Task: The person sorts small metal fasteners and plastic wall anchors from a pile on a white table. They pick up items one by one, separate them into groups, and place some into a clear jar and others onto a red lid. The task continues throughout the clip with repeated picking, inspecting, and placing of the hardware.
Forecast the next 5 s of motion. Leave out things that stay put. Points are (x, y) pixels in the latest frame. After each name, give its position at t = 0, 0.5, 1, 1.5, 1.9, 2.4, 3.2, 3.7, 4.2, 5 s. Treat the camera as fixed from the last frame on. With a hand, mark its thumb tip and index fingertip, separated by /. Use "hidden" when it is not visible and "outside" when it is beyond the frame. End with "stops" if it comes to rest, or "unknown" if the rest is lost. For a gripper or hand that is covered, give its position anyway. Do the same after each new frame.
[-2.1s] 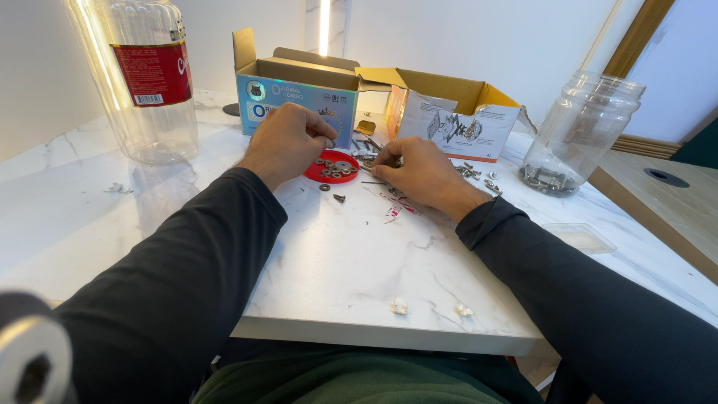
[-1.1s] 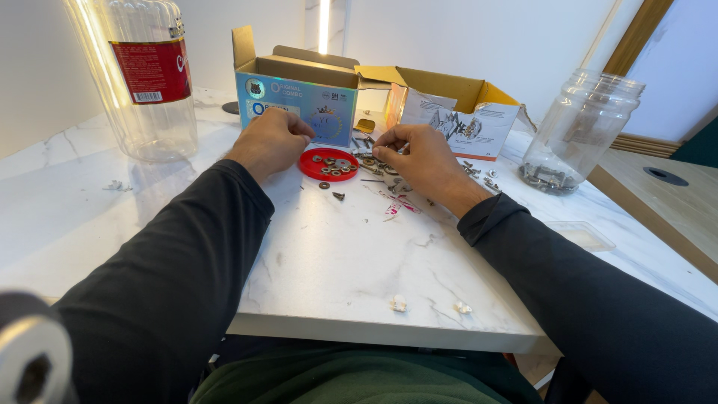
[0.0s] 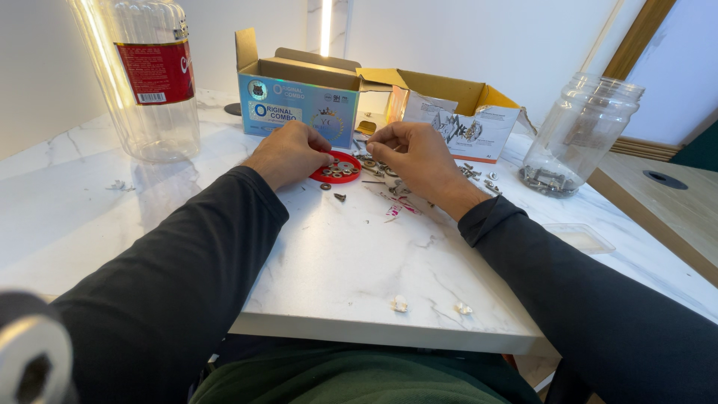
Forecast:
small metal washer: (366, 143) (358, 143) (339, 160) hidden hidden hidden hidden hidden hidden hidden
left hand: (330, 161)/(326, 151) (332, 164)/(330, 157) (331, 163)/(326, 162) (330, 162)/(326, 160) (331, 159)/(326, 158) (339, 153)/(331, 153) (339, 134)/(336, 134) (340, 135)/(337, 134) (340, 134)/(337, 134) (355, 139)/(354, 138)
right hand: (371, 149)/(373, 147) (363, 147)/(357, 138) (354, 164)/(342, 159) (349, 163)/(352, 166) (372, 164)/(378, 159) (384, 166)/(388, 164) (386, 165)/(390, 165) (386, 170)/(381, 166) (384, 167)/(387, 165) (384, 160)/(385, 157)

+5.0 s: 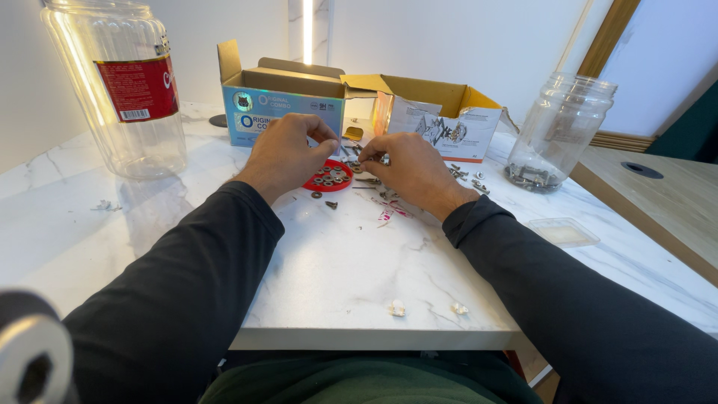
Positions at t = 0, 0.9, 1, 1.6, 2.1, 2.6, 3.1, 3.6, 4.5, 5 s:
thin metal screw: (359, 164) (464, 108) (478, 100) (565, 73) (595, 65) (622, 64) hidden hidden hidden hidden
small plastic wall anchor: hidden hidden hidden hidden hidden hidden hidden hidden (387, 153) (382, 136)
left hand: (333, 147)/(332, 146) (449, 124)/(441, 124) (453, 121)/(448, 119) (481, 134)/(473, 133) (492, 135)/(479, 134) (481, 152)/(473, 150) (455, 149)/(451, 147) (390, 142)/(385, 140) (354, 133)/(351, 134) (378, 136)/(377, 134)
right hand: (363, 167)/(364, 163) (458, 135)/(468, 110) (466, 130)/(478, 103) (529, 112)/(557, 73) (551, 110)/(590, 69) (574, 110)/(611, 70) (562, 108)/(590, 75) (435, 133)/(436, 127) (396, 155)/(403, 152) (376, 141)/(386, 137)

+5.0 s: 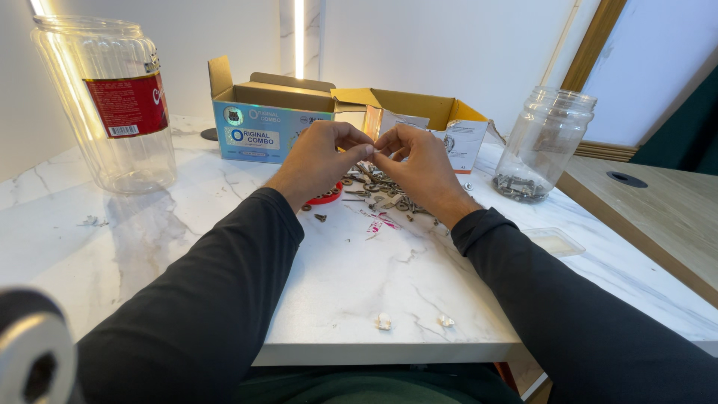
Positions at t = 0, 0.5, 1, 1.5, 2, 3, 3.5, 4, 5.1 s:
small plastic wall anchor: (374, 149) (371, 130) hidden hidden hidden hidden hidden hidden hidden
left hand: (370, 150)/(369, 147) (361, 136)/(364, 127) (355, 152)/(360, 151) (355, 156)/(361, 153) (397, 212)/(390, 191) (387, 181)/(387, 176) (382, 160)/(384, 161) (383, 150)/(388, 150) (390, 169)/(374, 123)
right hand: (368, 154)/(378, 150) (378, 136)/(373, 127) (416, 144)/(430, 114) (422, 138)/(433, 112) (404, 184)/(403, 178) (394, 184)/(399, 180) (395, 185)/(394, 181) (397, 178)/(398, 176) (393, 144)/(397, 138)

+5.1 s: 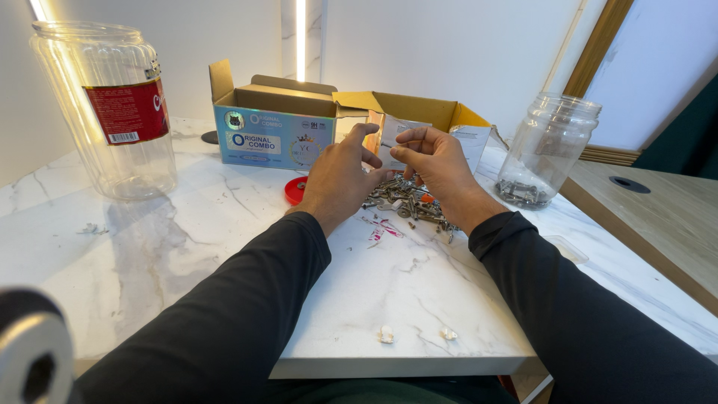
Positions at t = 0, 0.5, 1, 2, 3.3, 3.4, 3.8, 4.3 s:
thin metal screw: (387, 146) (382, 148) (416, 139) (586, 73) hidden hidden hidden hidden
left hand: (389, 176)/(373, 130) (377, 148)/(382, 143) (416, 153)/(398, 126) (468, 193)/(449, 193) (459, 199)/(443, 204) (459, 199)/(444, 203) (455, 200)/(443, 202) (429, 203)/(424, 198)
right hand: (393, 152)/(397, 145) (386, 159)/(382, 159) (426, 149)/(422, 139) (562, 110)/(583, 84) (563, 134)/(592, 102) (562, 138)/(592, 102) (553, 134)/(577, 101) (436, 200)/(432, 186)

